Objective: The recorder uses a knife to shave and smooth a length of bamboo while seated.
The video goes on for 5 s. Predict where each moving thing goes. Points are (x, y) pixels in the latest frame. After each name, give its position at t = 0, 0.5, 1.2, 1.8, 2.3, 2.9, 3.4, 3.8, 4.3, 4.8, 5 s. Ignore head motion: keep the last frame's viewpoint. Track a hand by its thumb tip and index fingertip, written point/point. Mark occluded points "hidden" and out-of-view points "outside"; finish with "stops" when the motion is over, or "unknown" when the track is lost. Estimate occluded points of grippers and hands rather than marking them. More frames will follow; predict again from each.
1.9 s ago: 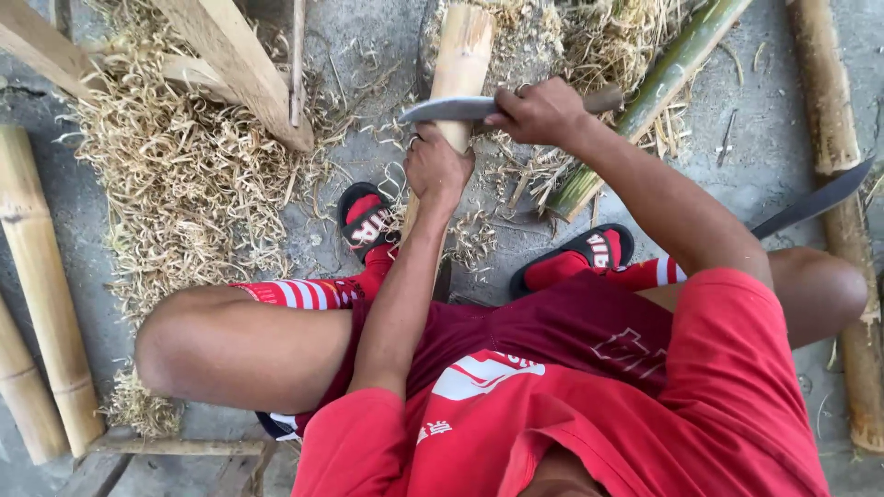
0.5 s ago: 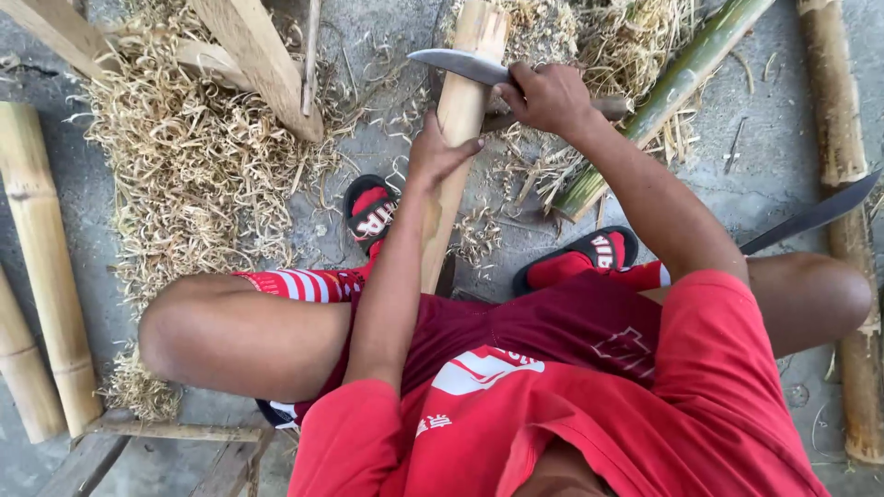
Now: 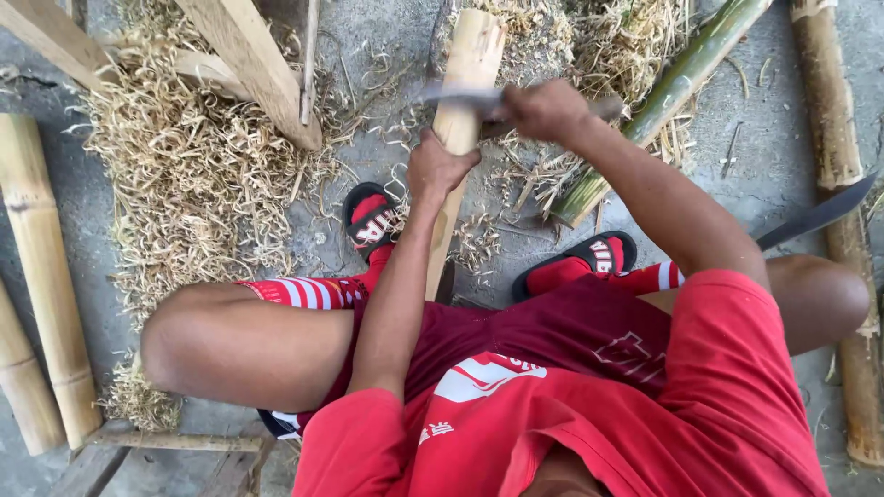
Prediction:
curved knife with wooden handle: (489, 101) (498, 72) (505, 43) (495, 80) (480, 103) (484, 92) (504, 68) (502, 116) (508, 117) (505, 114) (505, 90)
pale shaved bamboo length: (450, 156) (449, 152) (448, 150) (446, 156) (445, 151) (449, 162) (438, 177) (462, 174) stops
left hand: (475, 153)/(433, 136) (475, 156)/(434, 138) (475, 155)/(434, 139) (475, 153)/(431, 136) (474, 158)/(427, 142) (471, 160)/(430, 141) (454, 185)/(420, 165) (451, 92)/(444, 97) (454, 77)/(455, 81) (451, 77)/(453, 82) (452, 48)/(456, 55)
right hand: (489, 118)/(508, 100) (503, 94)/(521, 96) (508, 65)/(529, 74) (497, 114)/(519, 111) (490, 112)/(513, 100) (493, 125)/(516, 126) (519, 79)/(527, 92) (512, 138)/(526, 104) (518, 139)/(533, 108) (515, 140)/(530, 110) (513, 112)/(531, 86)

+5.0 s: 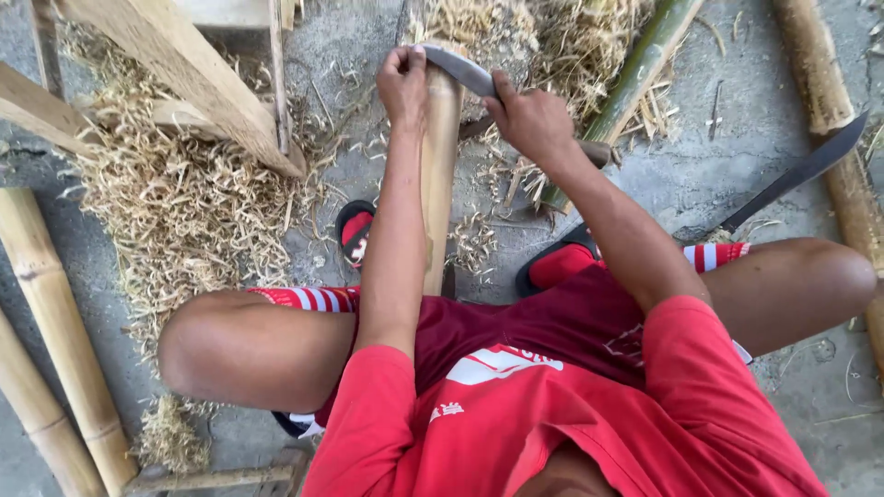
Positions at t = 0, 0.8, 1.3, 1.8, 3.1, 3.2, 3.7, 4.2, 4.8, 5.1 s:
curved knife with wooden handle: (478, 80) (480, 76) (480, 82) (479, 63) (476, 69) (476, 58) (476, 111) (474, 91) (470, 107) (470, 67)
left hand: (420, 49)/(425, 55) (419, 47)/(424, 56) (419, 51)/(422, 62) (420, 37)/(424, 43) (414, 48)/(421, 47) (415, 30)/(418, 37) (416, 73)/(418, 78) (415, 65)/(419, 63) (408, 75)/(408, 77) (411, 33)/(417, 36)
right hand: (488, 100)/(503, 70) (487, 101)/(502, 70) (488, 100)/(501, 69) (488, 89)/(504, 59) (484, 87)/(494, 52) (483, 82)/(499, 55) (484, 130)/(496, 101) (483, 106)/(494, 85) (480, 130)/(491, 100) (475, 91)/(489, 67)

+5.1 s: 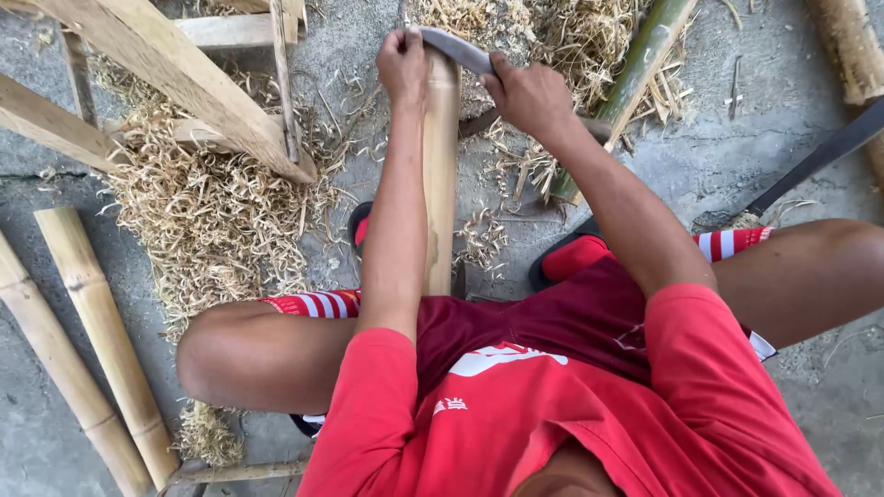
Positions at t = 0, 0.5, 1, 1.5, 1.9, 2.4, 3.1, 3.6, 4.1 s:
curved knife with wooden handle: (477, 61) (476, 72) (473, 77) (473, 79) (469, 71) (468, 70) (471, 83) (469, 67) (475, 51)
left hand: (417, 34)/(424, 36) (416, 40)/(421, 45) (414, 40)/(417, 48) (417, 43)/(420, 43) (412, 32)/(416, 35) (407, 32)/(411, 36) (415, 40)/(414, 41) (413, 25)/(411, 29) (403, 24)/(397, 27)
right hand: (480, 84)/(495, 59) (489, 91)/(497, 67) (487, 96)/(491, 74) (486, 96)/(485, 84) (478, 86)/(483, 66) (478, 88)/(485, 72) (482, 105)/(484, 88) (481, 83)/(484, 59) (482, 75)/(483, 60)

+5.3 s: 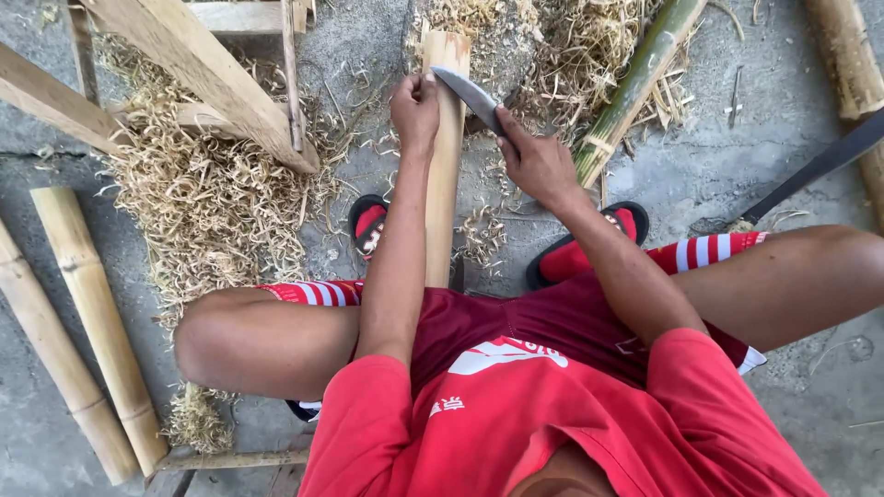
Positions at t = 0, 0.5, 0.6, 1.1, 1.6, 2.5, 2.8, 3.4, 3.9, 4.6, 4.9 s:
curved knife with wooden handle: (483, 106) (483, 97) (483, 83) (485, 84) (484, 64) (482, 79) (478, 63) (479, 78) (482, 70) (477, 56) (473, 79)
left hand: (432, 75)/(433, 88) (433, 62)/(432, 71) (433, 51)/(435, 56) (432, 53)/(433, 59) (431, 41)/(434, 38) (425, 47)/(429, 56) (419, 32)/(424, 35) (423, 46)/(425, 53) (426, 38)/(431, 45) (419, 11)/(423, 22) (418, 41)/(420, 51)
right hand: (500, 142)/(501, 108) (500, 130)/(498, 96) (500, 114)/(500, 83) (502, 115)/(499, 82) (506, 93)/(502, 59) (500, 104)/(500, 76) (495, 89)/(492, 61) (499, 105)/(493, 73) (502, 96)/(498, 67) (497, 80)/(491, 47) (494, 109)/(487, 74)

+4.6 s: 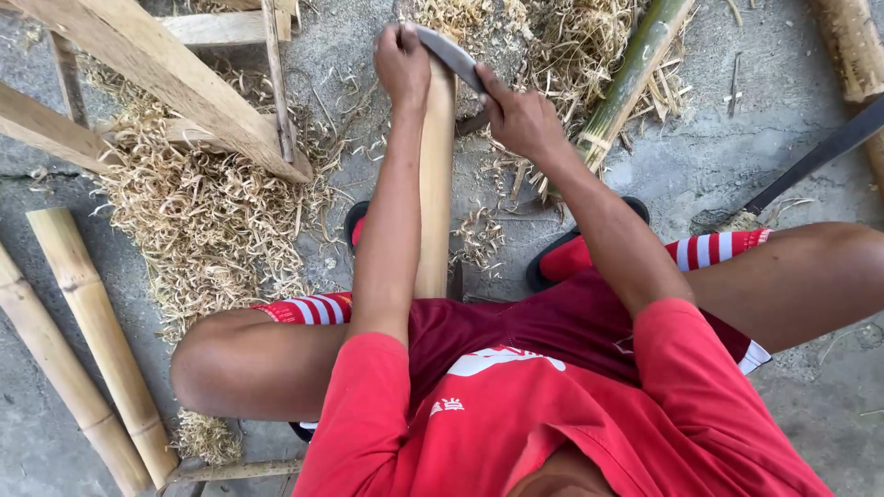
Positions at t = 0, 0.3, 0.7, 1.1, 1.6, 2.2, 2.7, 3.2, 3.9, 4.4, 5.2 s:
curved knife with wooden handle: (468, 70) (465, 94) (465, 93) (463, 88) (464, 93) (466, 92) (466, 73) (463, 70) (480, 70) (466, 96) (460, 76)
left hand: (407, 26)/(412, 37) (407, 57)/(410, 66) (409, 51)/(413, 59) (408, 51)/(411, 57) (410, 55)/(414, 66) (418, 53)/(413, 56) (418, 30)/(417, 37) (414, 13)/(411, 19) (445, 121)/(391, 90) (449, 136)/(392, 92) (407, 45)/(408, 49)
right hand: (489, 96)/(481, 62) (487, 125)/(479, 90) (486, 121)/(479, 85) (485, 120)/(477, 86) (484, 120)/(478, 85) (487, 120)/(479, 89) (483, 101)/(479, 68) (485, 98)/(477, 65) (488, 101)/(490, 70) (486, 127)/(478, 93) (480, 104)/(475, 71)

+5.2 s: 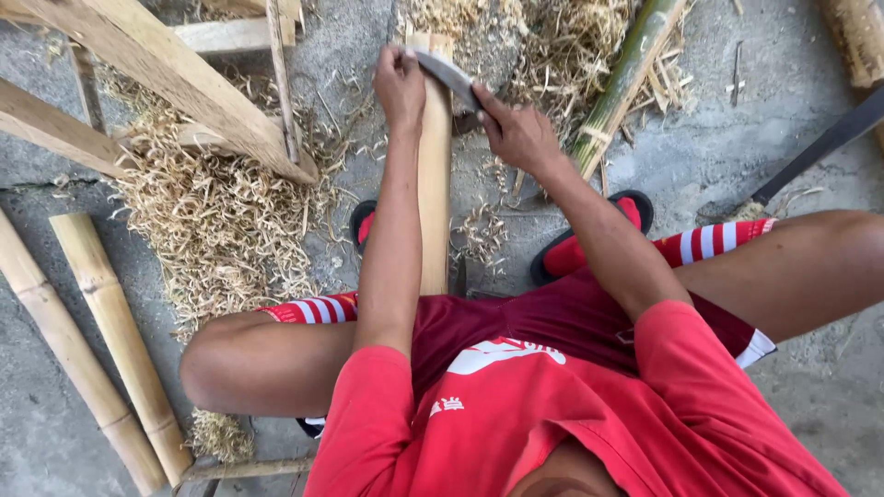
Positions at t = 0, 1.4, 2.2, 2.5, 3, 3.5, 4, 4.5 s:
curved knife with wooden handle: (463, 87) (460, 90) (461, 94) (461, 90) (459, 91) (457, 82) (456, 67) (458, 60)
left hand: (409, 58)/(411, 62) (407, 57)/(413, 58) (408, 54)/(408, 53) (406, 61)/(409, 64) (407, 58)/(411, 60) (407, 45)/(408, 47) (403, 19)/(399, 21) (409, 8)/(412, 10)
right hand: (483, 114)/(477, 82) (485, 119)/(476, 90) (482, 122)/(473, 91) (481, 119)/(476, 88) (485, 123)/(477, 89) (482, 113)/(472, 78) (473, 94)/(471, 62) (475, 89)/(470, 56)

